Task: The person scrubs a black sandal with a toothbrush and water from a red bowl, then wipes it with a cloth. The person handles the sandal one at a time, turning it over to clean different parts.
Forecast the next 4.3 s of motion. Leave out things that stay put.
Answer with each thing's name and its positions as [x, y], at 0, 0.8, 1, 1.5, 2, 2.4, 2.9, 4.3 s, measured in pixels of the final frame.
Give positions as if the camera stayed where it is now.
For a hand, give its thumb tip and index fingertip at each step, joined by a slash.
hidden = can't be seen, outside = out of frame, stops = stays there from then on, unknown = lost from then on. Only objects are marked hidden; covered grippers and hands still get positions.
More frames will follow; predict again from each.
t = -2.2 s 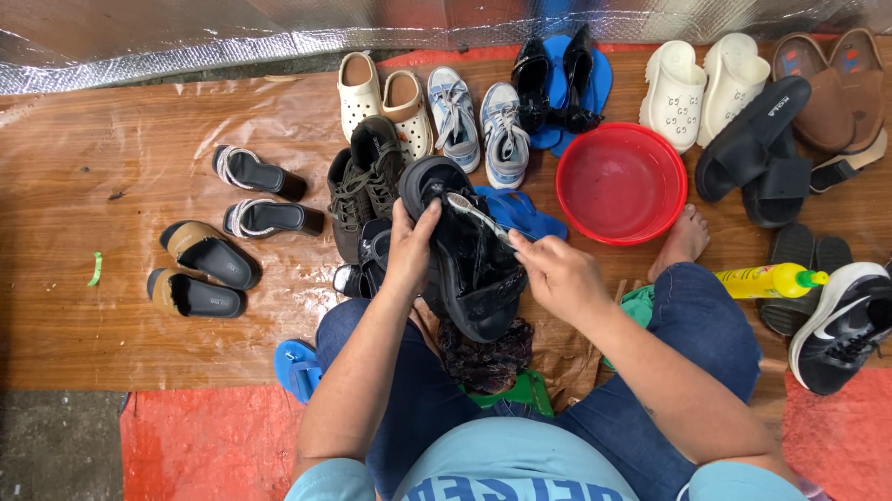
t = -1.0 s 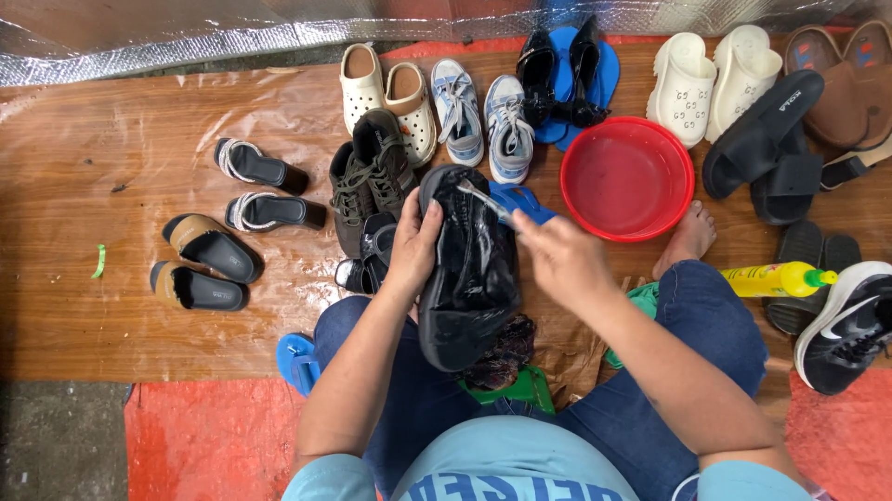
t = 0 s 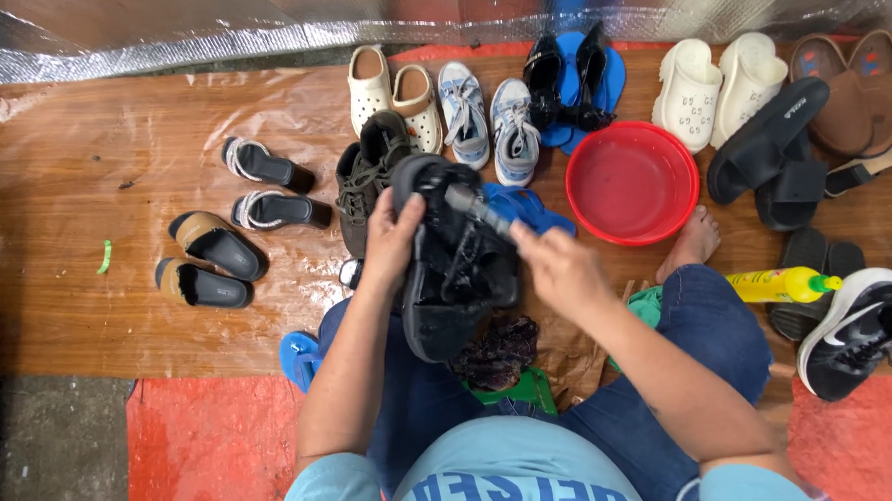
black strappy platform sandal: [449, 257] [444, 239] [449, 244] [472, 262] [438, 238] [422, 195] [420, 191] [517, 194]
white and green toothbrush: [495, 220] [485, 245] [495, 225] [498, 227] [479, 263] [510, 198] [464, 238] [688, 140]
left hand: [421, 196]/[415, 184] [398, 190]/[395, 174] [418, 200]/[411, 182] [443, 208]/[443, 191] [407, 189]/[403, 184] [366, 183]/[360, 178] [379, 190]/[371, 191] [456, 229]/[450, 189]
right hand: [524, 252]/[507, 232] [520, 271]/[499, 253] [524, 255]/[508, 237] [519, 255]/[505, 231] [514, 286]/[492, 270] [538, 236]/[524, 214] [491, 274]/[476, 248] [655, 177]/[668, 156]

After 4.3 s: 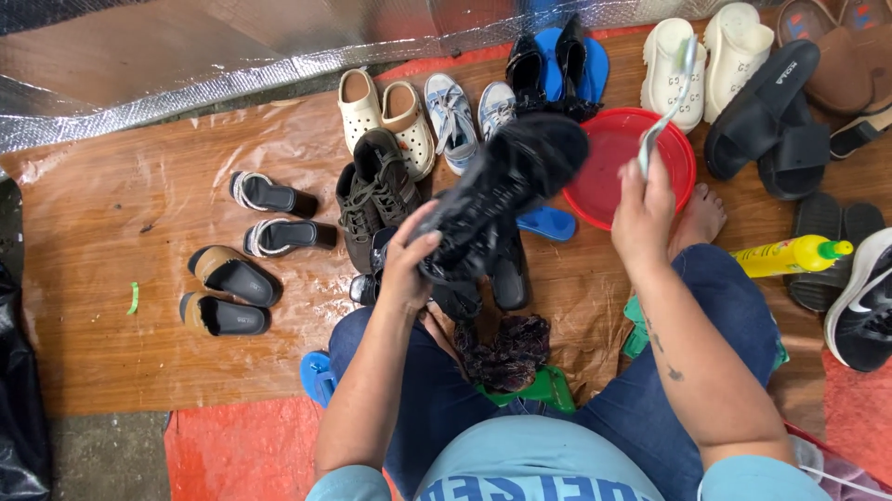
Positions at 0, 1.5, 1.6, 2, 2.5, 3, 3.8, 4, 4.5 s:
black strappy platform sandal: [499, 195] [455, 169] [452, 175] [451, 179] [440, 172] [434, 168] [452, 180] [442, 181] [435, 167]
white and green toothbrush: [661, 122] [521, 176] [494, 197] [476, 234] [513, 161] [449, 271] [517, 171] [469, 243] [516, 160]
left hand: [442, 236]/[435, 198] [405, 229]/[395, 197] [402, 228]/[397, 200] [396, 224]/[396, 204] [393, 218]/[391, 195] [375, 223]/[382, 206] [436, 239]/[406, 198] [415, 231]/[392, 200] [374, 226]/[388, 207]
right hand: [633, 163]/[645, 140] [540, 219]/[530, 188] [528, 237]/[518, 207] [495, 269]/[485, 238] [502, 255]/[493, 225] [484, 278]/[469, 259] [540, 218]/[534, 189] [496, 274]/[486, 266] [532, 205]/[523, 175]

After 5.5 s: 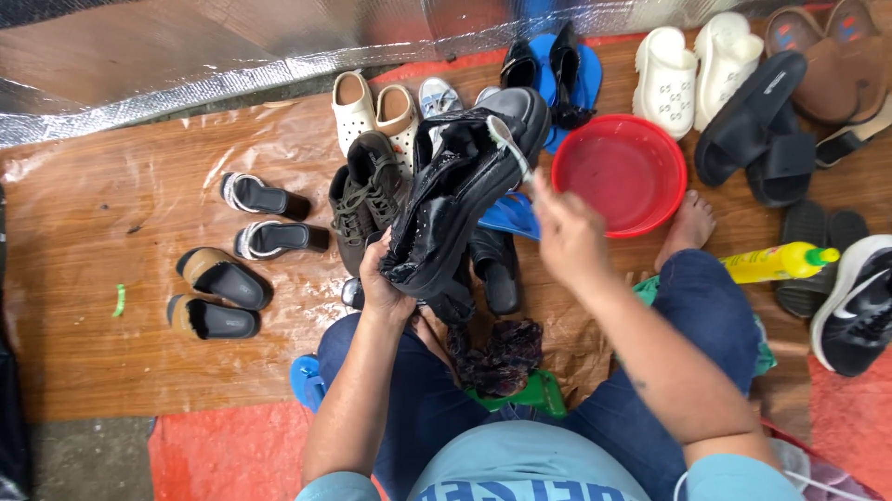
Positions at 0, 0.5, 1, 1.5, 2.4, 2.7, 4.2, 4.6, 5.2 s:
black strappy platform sandal: [460, 188] [432, 169] [429, 174] [437, 177] [427, 177] [410, 174] [413, 178] [424, 176] [446, 199]
white and green toothbrush: [520, 157] [442, 287] [461, 267] [509, 198] [491, 193] [442, 284] [632, 227] [544, 153] [505, 207]
left hand: [392, 241]/[405, 223] [373, 232]/[393, 219] [367, 229]/[382, 232] [385, 230]/[401, 231] [373, 232]/[391, 231] [370, 224]/[385, 227] [412, 253]/[356, 208] [422, 240]/[370, 200] [438, 259]/[398, 216]
right hand: [534, 207]/[527, 176] [477, 308]/[463, 297] [492, 288]/[474, 271] [530, 228]/[522, 204] [510, 236]/[501, 212] [483, 285]/[457, 273] [637, 230]/[641, 229] [559, 193]/[555, 184] [516, 252]/[507, 234]

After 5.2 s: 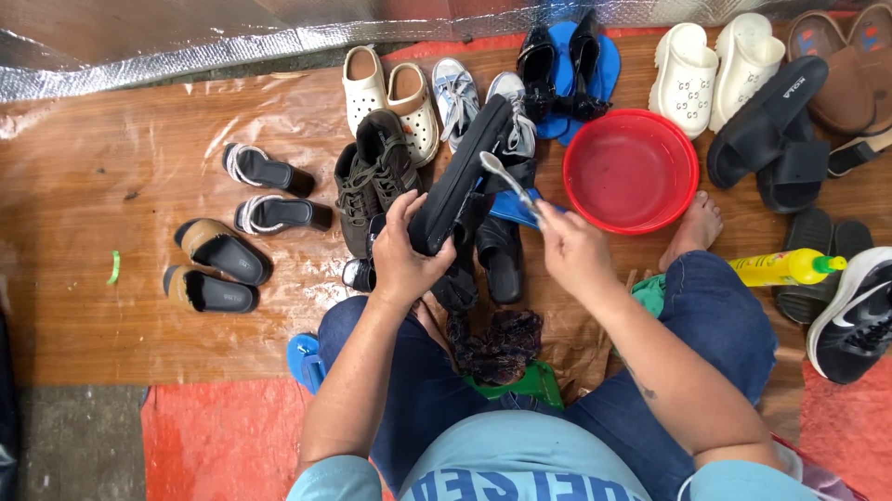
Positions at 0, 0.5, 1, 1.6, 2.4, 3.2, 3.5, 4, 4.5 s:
black strappy platform sandal: [460, 178] [475, 186] [475, 183] [472, 182] [468, 178] [471, 182] [486, 187] [471, 188] [474, 188]
white and green toothbrush: [519, 191] [502, 210] [480, 244] [496, 216] [511, 189] [495, 214] [559, 147] [540, 163] [491, 219]
left hand: [447, 240]/[410, 193] [451, 249]/[428, 209] [452, 248]/[414, 204] [451, 246]/[405, 196] [449, 249]/[407, 201] [450, 246]/[410, 200] [456, 255]/[427, 212] [451, 250]/[420, 211] [454, 248]/[416, 202]
right hand: [526, 237]/[518, 218] [531, 235]/[522, 211] [513, 267]/[503, 245] [516, 248]/[508, 227] [530, 231]/[524, 213] [517, 244]/[507, 224] [562, 200]/[556, 187] [556, 209]/[551, 192] [516, 253]/[506, 234]

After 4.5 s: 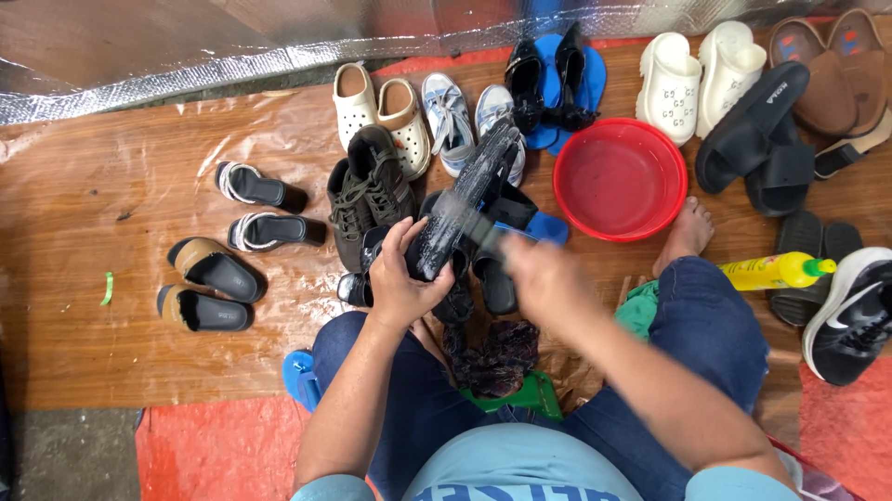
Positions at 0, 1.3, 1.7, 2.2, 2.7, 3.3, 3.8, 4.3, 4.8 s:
black strappy platform sandal: [467, 202] [472, 254] [446, 237] [447, 235] [447, 235] [446, 237] [453, 235] stops
white and green toothbrush: [485, 232] [523, 218] [494, 216] [494, 220] [491, 231] [494, 219] [472, 248] [487, 233] [466, 251]
left hand: [449, 262]/[410, 218] [481, 275]/[457, 219] [460, 239]/[420, 212] [455, 239]/[417, 215] [453, 245]/[420, 218] [457, 247]/[423, 225] [457, 254]/[429, 219] [458, 253]/[430, 218] [449, 254]/[421, 218]
right hand: [511, 265]/[501, 247] [510, 266]/[519, 225] [513, 264]/[504, 242] [512, 263]/[501, 240] [513, 264]/[497, 243] [519, 258]/[500, 237] [507, 268]/[492, 247] [511, 262]/[500, 241] [505, 268]/[485, 250]

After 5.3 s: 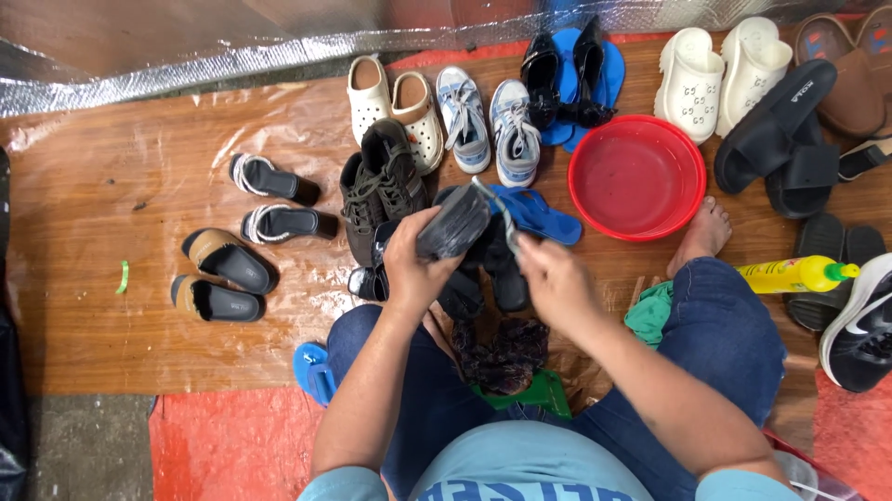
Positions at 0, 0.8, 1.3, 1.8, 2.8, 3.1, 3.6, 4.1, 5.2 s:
black strappy platform sandal: [460, 230] [459, 230] [432, 220] [436, 224] [432, 219] [430, 216] [433, 223] [433, 218] [485, 201]
white and green toothbrush: [505, 213] [509, 214] [490, 232] [494, 218] [483, 234] [476, 248] [485, 227] [551, 179] [506, 224]
left hand: [462, 243]/[434, 207] [455, 240]/[431, 206] [440, 233]/[408, 215] [441, 255]/[398, 224] [445, 252]/[395, 222] [440, 253]/[386, 220] [441, 242]/[411, 218] [416, 249]/[385, 231] [472, 229]/[459, 190]
right hand: [518, 258]/[511, 236] [520, 260]/[513, 238] [511, 271]/[503, 252] [516, 260]/[508, 242] [513, 266]/[504, 253] [506, 274]/[495, 258] [500, 269]/[491, 251] [523, 230]/[540, 190] [539, 243]/[533, 225]

